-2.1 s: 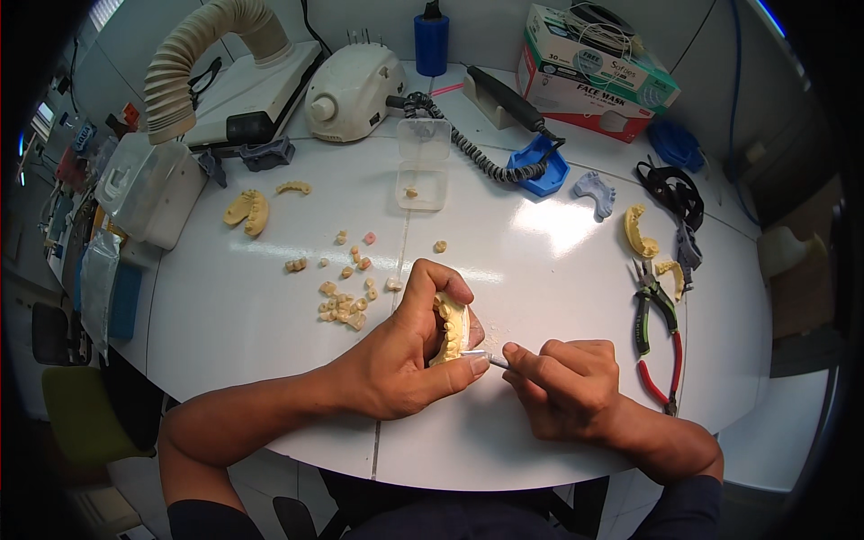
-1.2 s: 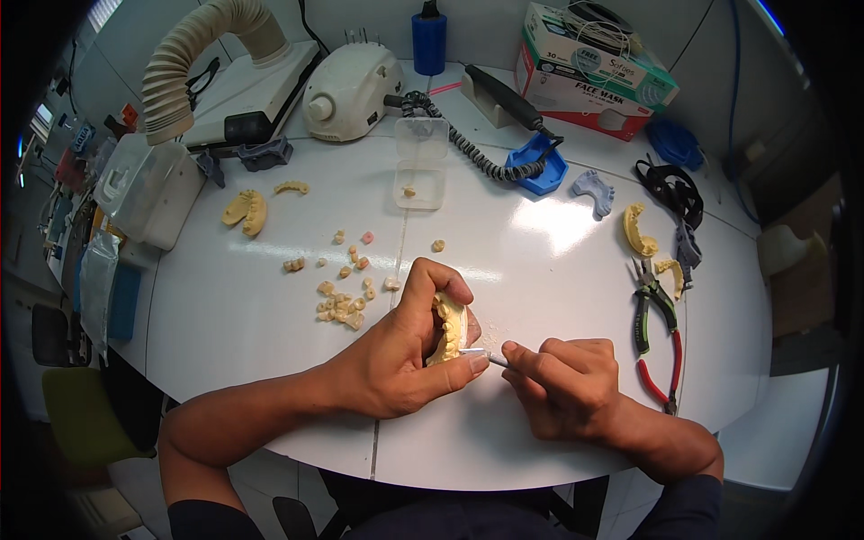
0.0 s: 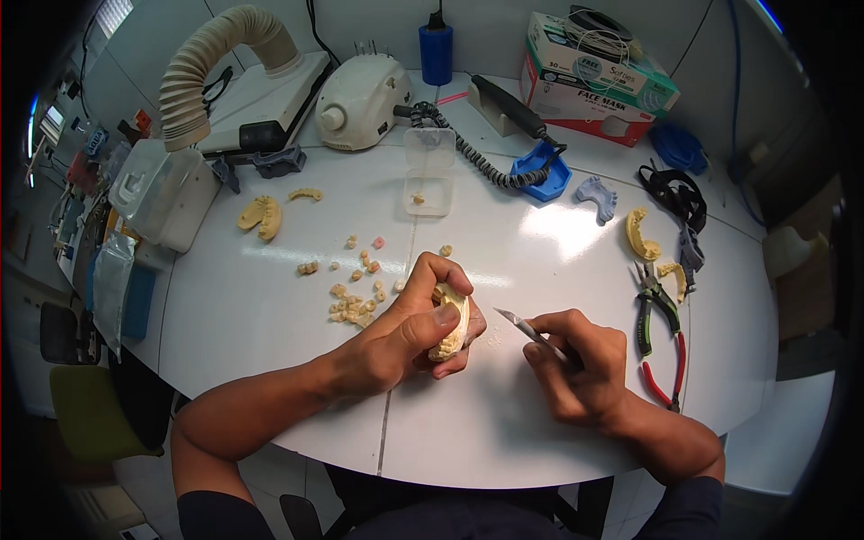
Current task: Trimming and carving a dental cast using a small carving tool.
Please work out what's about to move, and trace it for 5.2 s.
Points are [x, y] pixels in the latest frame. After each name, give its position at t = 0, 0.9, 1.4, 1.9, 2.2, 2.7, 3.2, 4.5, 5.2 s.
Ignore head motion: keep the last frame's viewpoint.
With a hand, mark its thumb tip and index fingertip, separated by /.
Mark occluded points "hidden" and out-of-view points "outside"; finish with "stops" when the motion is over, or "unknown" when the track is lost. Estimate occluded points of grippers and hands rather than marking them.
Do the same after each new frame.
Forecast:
yellow dental cast with white base: [452, 324] [437, 314] [433, 312] [435, 311] [435, 306] [448, 293] [472, 316] [497, 324] [494, 320]
small metal carving knife: [531, 331] [523, 309] [516, 312] [520, 327] [522, 329] [533, 302] [585, 314] [560, 329] [551, 331]
left hand: [455, 310]/[468, 295] [437, 266]/[454, 277] [433, 270]/[449, 274] [431, 272]/[450, 277] [433, 277]/[450, 273] [442, 274]/[457, 246] [465, 307]/[472, 275] [480, 357]/[476, 322] [470, 346]/[473, 306]
right hand: [529, 346]/[532, 326] [540, 315]/[538, 331] [534, 324]/[534, 335] [532, 335]/[533, 341] [534, 336]/[534, 341] [542, 314]/[540, 324] [546, 316]/[560, 302] [520, 339]/[521, 308] [513, 346]/[520, 315]

